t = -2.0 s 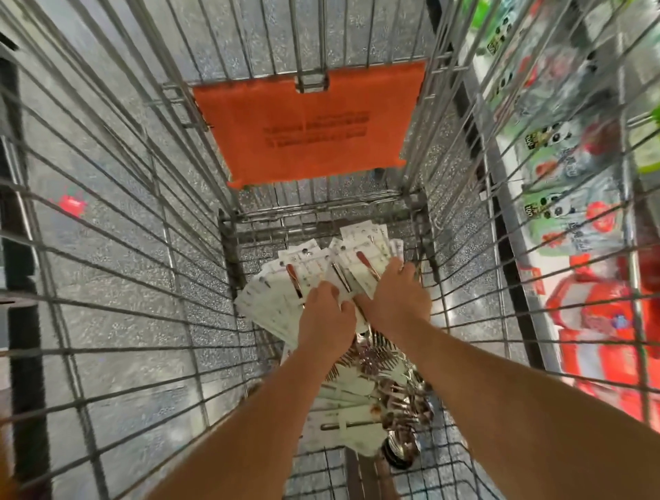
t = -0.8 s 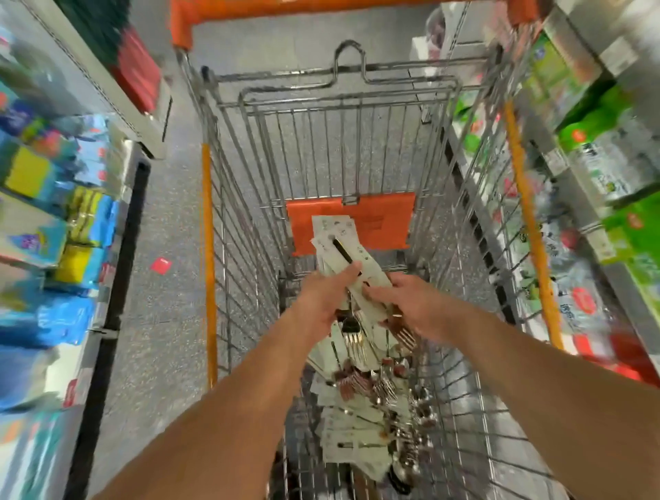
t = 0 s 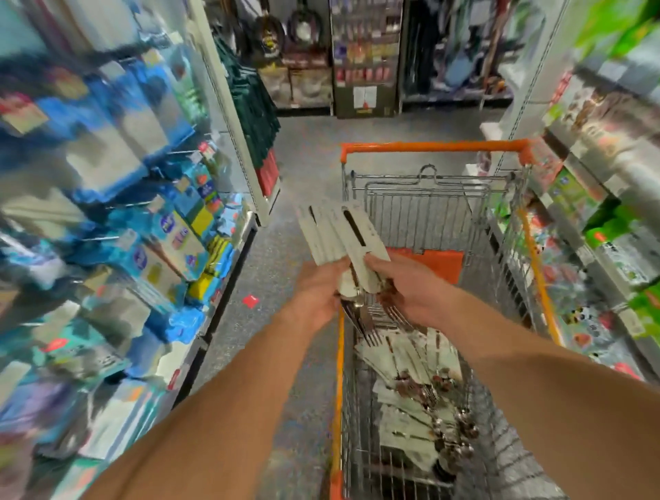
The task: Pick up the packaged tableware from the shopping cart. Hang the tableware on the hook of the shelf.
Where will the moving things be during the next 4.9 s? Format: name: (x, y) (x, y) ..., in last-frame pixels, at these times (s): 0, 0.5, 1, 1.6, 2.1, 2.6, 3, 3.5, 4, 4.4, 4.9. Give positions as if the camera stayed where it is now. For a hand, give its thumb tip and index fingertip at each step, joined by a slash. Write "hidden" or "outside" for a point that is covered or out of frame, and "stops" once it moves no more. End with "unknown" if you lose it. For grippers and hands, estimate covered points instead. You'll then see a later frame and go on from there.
fork on white card: (368, 258) (229, 320) outside hidden outside outside outside outside outside outside outside
fork on white card: (330, 247) (178, 322) outside hidden hidden outside hidden outside outside outside outside
left hand: (356, 259)/(358, 252) (220, 317)/(227, 304) outside unknown
right hand: (364, 257)/(358, 256) (216, 327)/(237, 336) outside unknown

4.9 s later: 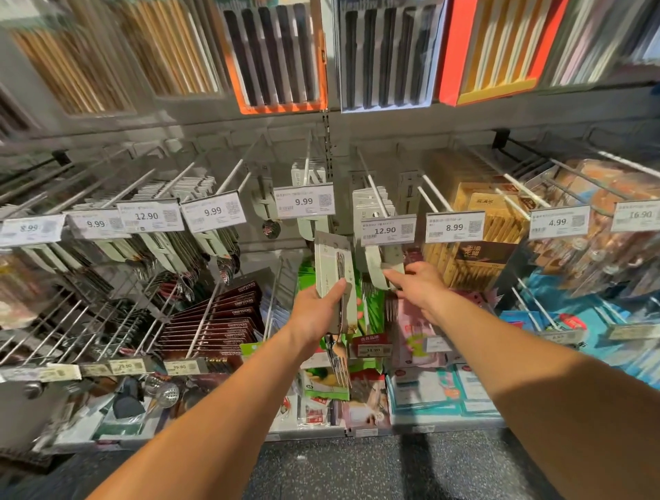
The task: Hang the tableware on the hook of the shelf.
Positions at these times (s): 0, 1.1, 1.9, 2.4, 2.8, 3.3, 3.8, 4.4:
fork on white card: (337, 280) (386, 304) (383, 283) (376, 271) (390, 278) (387, 287) (382, 276) (376, 256)
fork on white card: hidden (322, 298) (325, 292) (328, 293) (327, 293) (328, 294) (328, 287) (340, 257)
left hand: (344, 281)/(349, 293) (330, 300)/(333, 314) (332, 293)/(330, 307) (333, 293)/(333, 307) (331, 295)/(331, 308) (332, 295)/(331, 308) (334, 288)/(328, 301) (344, 263)/(357, 270)
right hand: (381, 272)/(393, 270) (396, 310)/(403, 303) (393, 284)/(398, 277) (389, 271)/(392, 268) (401, 278)/(405, 276) (397, 287)/(400, 285) (392, 269)/(395, 268) (373, 256)/(370, 261)

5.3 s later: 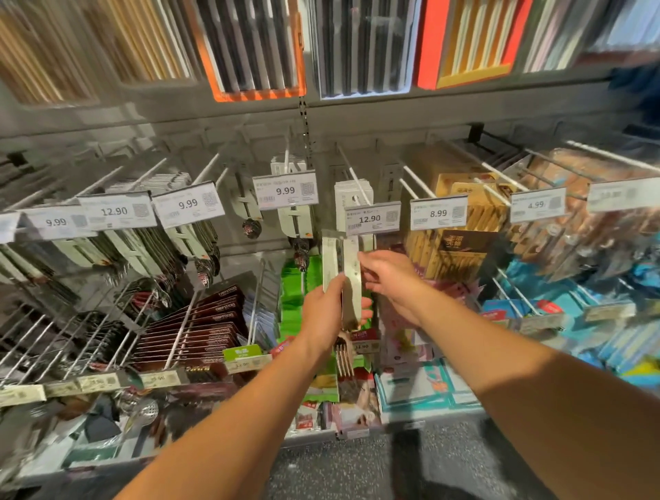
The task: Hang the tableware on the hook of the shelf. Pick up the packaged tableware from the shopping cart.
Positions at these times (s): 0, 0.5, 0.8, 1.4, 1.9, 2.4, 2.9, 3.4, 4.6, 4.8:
fork on white card: (342, 283) (381, 298) (381, 283) (380, 265) (374, 260) (369, 241) (361, 240) (365, 250) hidden hidden
left hand: (345, 278)/(360, 289) (372, 309)/(377, 312) (372, 295)/(376, 304) (362, 255)/(360, 280) (355, 256)/(355, 282) (350, 243)/(354, 263) (348, 265)/(349, 271) (469, 356)/(458, 380) unknown
right hand: (356, 259)/(353, 263) (381, 272)/(383, 269) (382, 280)/(384, 278) (376, 244)/(380, 245) (375, 255)/(379, 248) (372, 257)/(376, 260) (364, 258)/(360, 248) (503, 360)/(491, 363) unknown

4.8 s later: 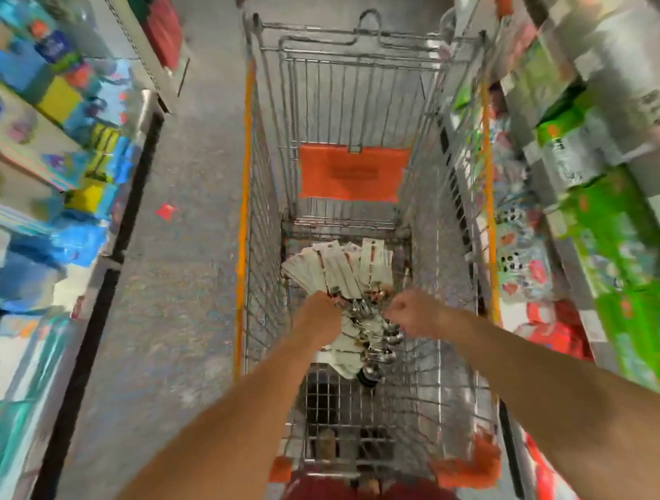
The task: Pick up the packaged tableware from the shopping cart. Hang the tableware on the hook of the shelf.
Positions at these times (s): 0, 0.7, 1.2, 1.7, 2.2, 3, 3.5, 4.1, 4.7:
fork on white card: hidden (371, 256) (367, 251) (382, 248) (354, 212) (403, 165) (354, 262) hidden hidden
spoon on white card: hidden hidden hidden hidden hidden (348, 190) (265, 293) hidden hidden
left hand: (329, 309)/(329, 312) (358, 271)/(358, 266) (360, 268)/(363, 266) (349, 262)/(351, 262) (342, 204)/(377, 214) (354, 158)/(377, 179) (297, 249)/(332, 258) unknown
right hand: (385, 312)/(394, 322) (366, 269)/(394, 263) (361, 259)/(375, 259) (376, 254)/(380, 255) (347, 219)/(338, 214) (396, 183)/(374, 176) (369, 304)/(335, 267) unknown

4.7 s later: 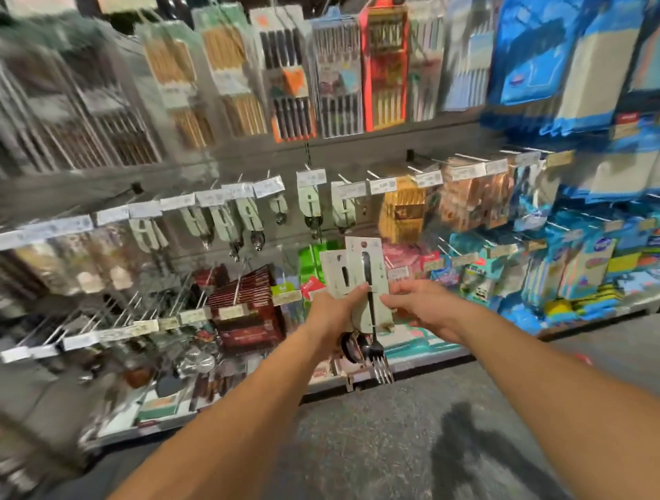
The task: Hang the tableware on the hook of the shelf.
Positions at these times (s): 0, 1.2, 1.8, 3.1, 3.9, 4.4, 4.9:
fork on white card: (368, 286) (354, 229) (352, 221) (351, 210) stops
spoon on white card: (339, 280) (325, 207) (328, 203) (378, 211) (387, 203) (384, 202) (379, 200)
spoon on white card: hidden hidden hidden (356, 213) (367, 206) (370, 206) (370, 212)
left hand: (366, 287)/(363, 289) (335, 214)/(339, 230) (335, 210)/(341, 223) (364, 214)/(366, 233) (374, 214)/(380, 221) (376, 213)/(382, 223) (373, 220)/(373, 226)
right hand: (380, 302)/(378, 300) (360, 233)/(363, 235) (355, 219)/(359, 223) (382, 232)/(379, 231) (389, 214)/(391, 217) (387, 211)/(391, 214) (379, 208)/(386, 209)

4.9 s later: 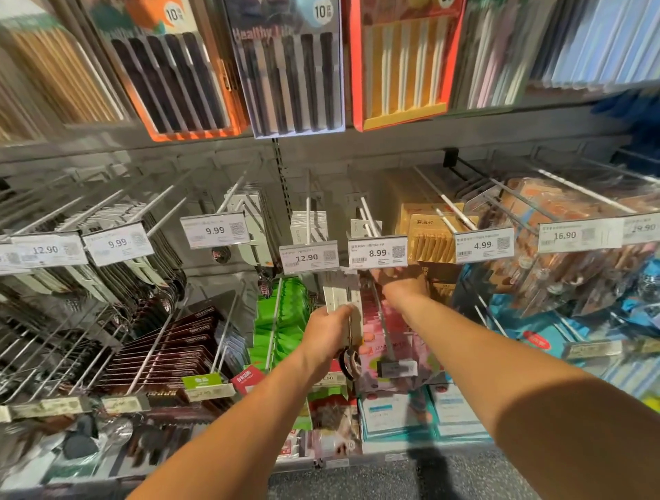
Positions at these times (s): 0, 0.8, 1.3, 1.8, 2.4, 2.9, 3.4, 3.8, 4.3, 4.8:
spoon on white card: (371, 266) (359, 226) (359, 226) hidden hidden hidden hidden hidden hidden hidden
spoon on white card: (343, 302) (374, 296) (374, 286) (372, 282) (363, 229) hidden hidden hidden hidden hidden
spoon on white card: hidden (334, 299) (336, 293) (338, 287) (358, 312) (378, 293) (370, 286) (368, 290) (372, 287) (369, 292)
left hand: (354, 308)/(354, 318) (340, 294)/(358, 322) (346, 286)/(362, 316) (351, 283)/(340, 289) (361, 303)/(374, 310) (369, 293)/(371, 312) (358, 280)/(362, 303) (356, 288)/(359, 309) (353, 283)/(362, 286) (361, 300)/(367, 316)
right hand: (375, 270)/(390, 269) (381, 302)/(386, 295) (383, 296)/(387, 289) (388, 283)/(386, 276) (365, 307)/(364, 304) (387, 293)/(391, 285) (381, 284)/(381, 275) (376, 290)/(377, 288) (380, 288)/(382, 287) (378, 298)/(384, 293)

